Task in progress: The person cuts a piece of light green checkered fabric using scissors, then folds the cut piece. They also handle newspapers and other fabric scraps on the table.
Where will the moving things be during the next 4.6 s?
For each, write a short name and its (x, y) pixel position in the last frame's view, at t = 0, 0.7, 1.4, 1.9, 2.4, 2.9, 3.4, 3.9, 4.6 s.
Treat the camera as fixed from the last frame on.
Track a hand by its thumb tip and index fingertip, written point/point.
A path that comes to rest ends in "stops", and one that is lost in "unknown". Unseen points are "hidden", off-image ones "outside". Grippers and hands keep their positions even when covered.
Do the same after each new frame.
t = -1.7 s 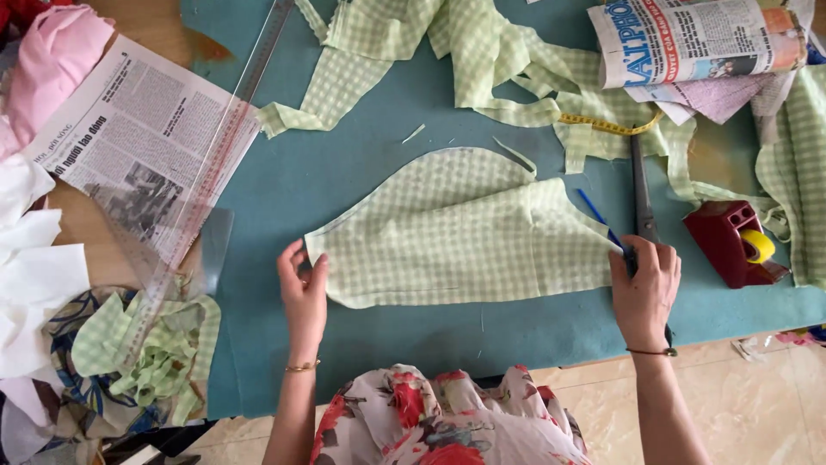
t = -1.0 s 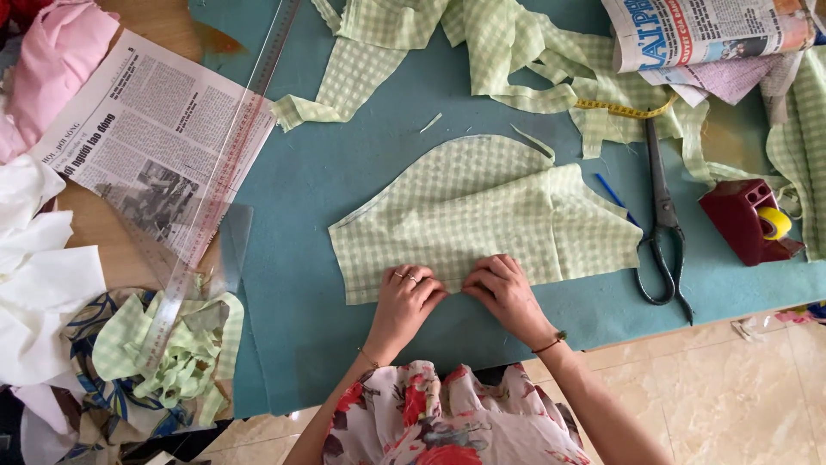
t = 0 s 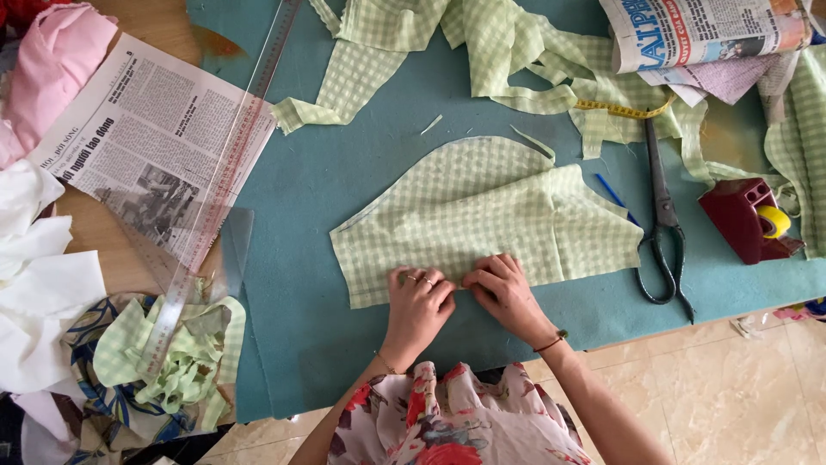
green checkered sleeve piece: (480, 227) (481, 228) (492, 225) (521, 225) outside outside stops
large green checkered fabric remnant: (497, 45) (497, 45) (497, 45) (497, 45) (497, 45) (472, 1) (378, 88) (365, 164) (413, 116)
blue pen: (616, 198) (616, 198) (616, 198) (616, 198) (616, 198) (654, 208) (656, 188) stops
left hand: (449, 291)/(447, 289) (453, 282)/(442, 283) (452, 290)/(440, 278) (455, 288)/(457, 281) (443, 224)/(440, 212) (350, 75)/(311, 60) (158, 303)/(142, 305) (177, 295)/(147, 288) (424, 73)/(397, 42)
right hand: (473, 288)/(469, 282) (466, 283)/(471, 277) (470, 288)/(482, 267) (519, 249)/(526, 240) outside (647, 234)/(669, 205) (631, 203)/(653, 173) (456, 146)/(454, 118) (432, 300)/(427, 289)

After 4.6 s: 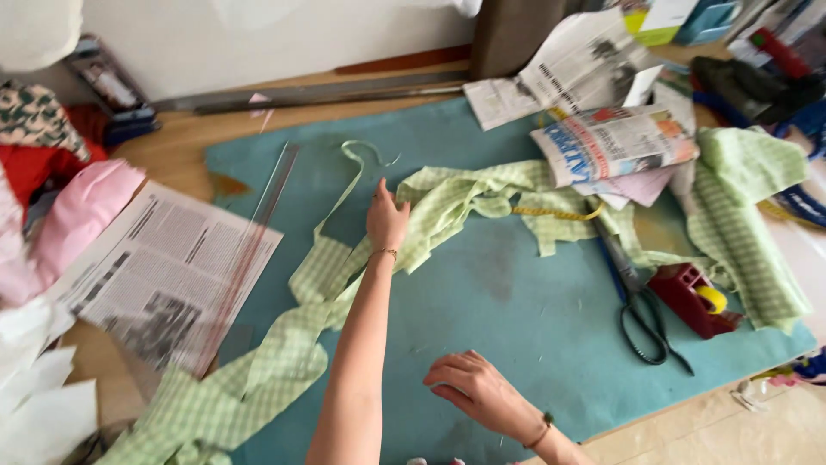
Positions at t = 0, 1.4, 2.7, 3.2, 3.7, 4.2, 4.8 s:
large green checkered fabric remnant: (400, 232) (400, 271) (416, 257) (423, 256) (414, 252) (422, 249) (450, 263)
left hand: (408, 200)/(384, 180) (10, 195)/(3, 176) (270, 422)/(218, 411) (215, 428)/(173, 423) (196, 434)/(175, 429) (246, 351)/(238, 339) (334, 278)/(287, 268)

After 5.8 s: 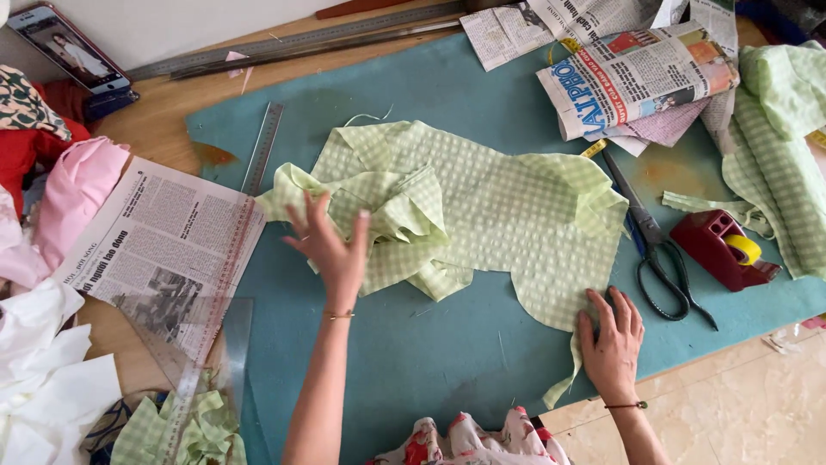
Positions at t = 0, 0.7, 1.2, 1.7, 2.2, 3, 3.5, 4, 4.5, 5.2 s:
large green checkered fabric remnant: (458, 207) (447, 209) (428, 211) (432, 203) (429, 211) (430, 212) (430, 211) (430, 214) (461, 202) (517, 211)
left hand: (365, 219)/(325, 193) (265, 269)/(260, 261) (262, 291)/(213, 276) (321, 298)/(289, 270) (308, 296)/(277, 273) (321, 293)/(283, 282) (282, 303)/(276, 298) (275, 298)/(257, 296) (436, 241)/(425, 216) (532, 258)/(524, 222)
right hand: (583, 315)/(592, 292) (582, 315)/(591, 292) (544, 308)/(557, 281) (420, 281)/(420, 268) (366, 329)/(364, 322) (429, 307)/(426, 288) (432, 303)/(430, 288) (436, 298)/(439, 294) (532, 234)/(546, 213) (576, 273)/(595, 240)

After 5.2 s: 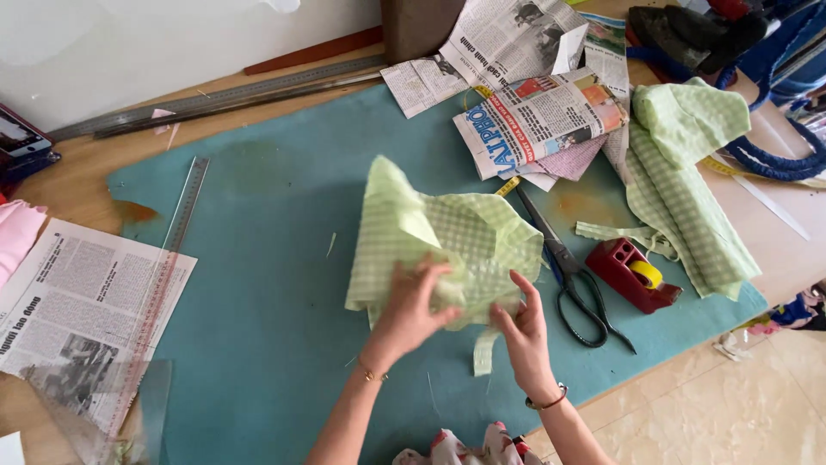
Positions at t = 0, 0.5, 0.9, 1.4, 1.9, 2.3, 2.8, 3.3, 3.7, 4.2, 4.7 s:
large green checkered fabric remnant: (439, 252) (418, 236) (411, 244) (241, 229) (257, 216) stops
black-and-white newspaper pattern strip: (423, 83) (423, 83) (423, 83) (417, 79) (376, 197) (368, 227) (373, 313) (370, 370) (339, 371) (296, 312) (296, 312)
colorful newspaper pattern strip: (609, 71) (609, 71) (609, 71) (609, 71) (609, 71) (609, 71) (613, 67) (645, 95) (467, 314) (395, 385) (354, 399)
left hand: (448, 300)/(436, 266) (373, 267)/(363, 254) (383, 266)/(368, 259) (228, 265)/(195, 271) (348, 306)/(339, 294) (321, 324)/(314, 318) (285, 388)/(278, 371) (254, 423)/(249, 407) (287, 383)/(268, 364) (314, 435)/(296, 392) (219, 435)/(203, 444)
right hand: (494, 311)/(511, 276) (391, 257)/(396, 219) (379, 153)/(380, 141) (384, 133)/(403, 104) (372, 358)/(360, 304) (518, 172)/(523, 143) (638, 105)/(629, 116) (669, 90)/(668, 95) (469, 340)/(456, 322) (441, 386)/(427, 347) (456, 372)/(445, 333)

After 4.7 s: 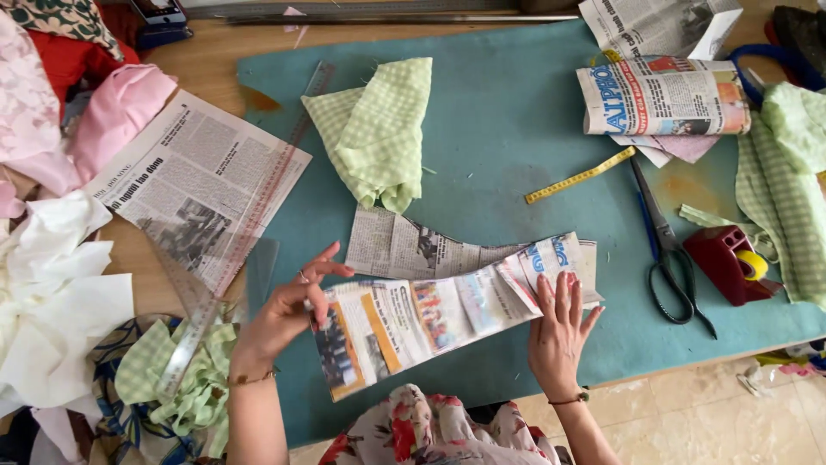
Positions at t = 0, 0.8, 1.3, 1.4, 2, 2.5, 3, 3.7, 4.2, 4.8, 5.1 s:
colorful newspaper pattern strip: (449, 313) (460, 269) (468, 265) stops
long clear ruler: (245, 226) (252, 204) (316, 143) (426, 207) (579, 346) (580, 344) (583, 346) (585, 345) (589, 344) (592, 346) (597, 344)
left hand: (329, 312)/(319, 313) (268, 209)/(246, 206) (417, 254)/(429, 261) (490, 299)/(499, 299) (526, 334)/(528, 294) stops
right hand: (538, 316)/(540, 277) (510, 328)/(536, 285) (472, 346)/(496, 294) (492, 343)/(515, 300) (590, 439)/(613, 414) (588, 440)/(611, 414) (591, 439)/(611, 411) (589, 436)/(608, 411) (589, 436)/(608, 410) (589, 436)/(608, 410) (593, 434)/(616, 408)

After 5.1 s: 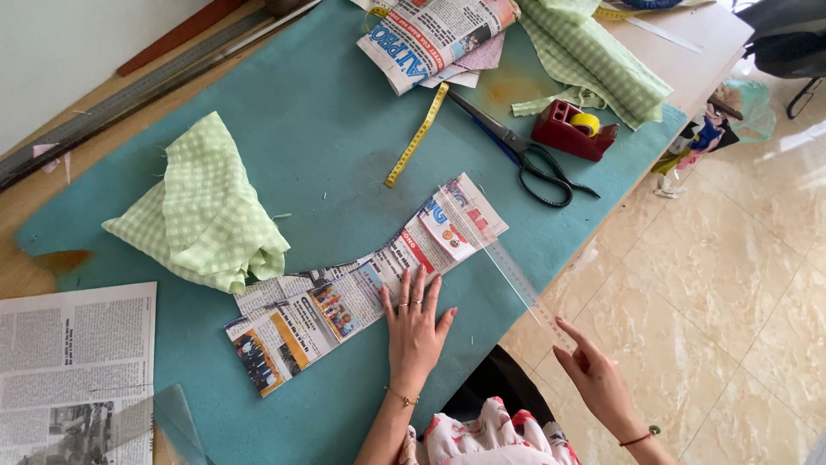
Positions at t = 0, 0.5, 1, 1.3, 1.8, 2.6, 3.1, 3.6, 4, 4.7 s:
green checkered sleeve piece: (568, 10) (568, 10) (568, 10) (568, 10) (568, 10) (568, 10) (568, 10) (568, 10) (568, 10) outside
black-and-white newspaper pattern strip: (281, 288) (281, 288) (281, 288) (281, 288) (381, 260) (391, 259) (467, 182) (442, 198) (349, 111) (322, 71)
colorful newspaper pattern strip: (369, 284) (369, 284) (385, 284) (382, 285) (380, 284) (399, 285) (475, 204) (429, 262) (327, 159) (314, 110)
long clear ruler: (516, 278) (543, 223) (555, 202) (518, 174) (522, 155) stops
folded green checkered fabric panel: (600, 65) (600, 65) (600, 65) (600, 65) (600, 65) (600, 65) (600, 65) (600, 65) (600, 65) (631, 52)
left hand: (454, 308)/(435, 274) (453, 310)/(430, 276) (281, 352)/(235, 365) (269, 354)/(242, 366) (273, 328)/(230, 329) (288, 338)/(271, 333) (382, 277)/(379, 262) (396, 260)/(402, 252) (322, 155)/(316, 144) (382, 218)/(361, 206)
right hand: (557, 352)/(561, 318) (531, 237)/(531, 203) (502, 195)/(505, 166) (508, 182)/(509, 161) (489, 221)/(497, 191) (502, 191)/(503, 182) (558, 95)/(552, 88) (426, 260)/(403, 214) (581, 42)/(587, 25) (601, 41)/(615, 21)

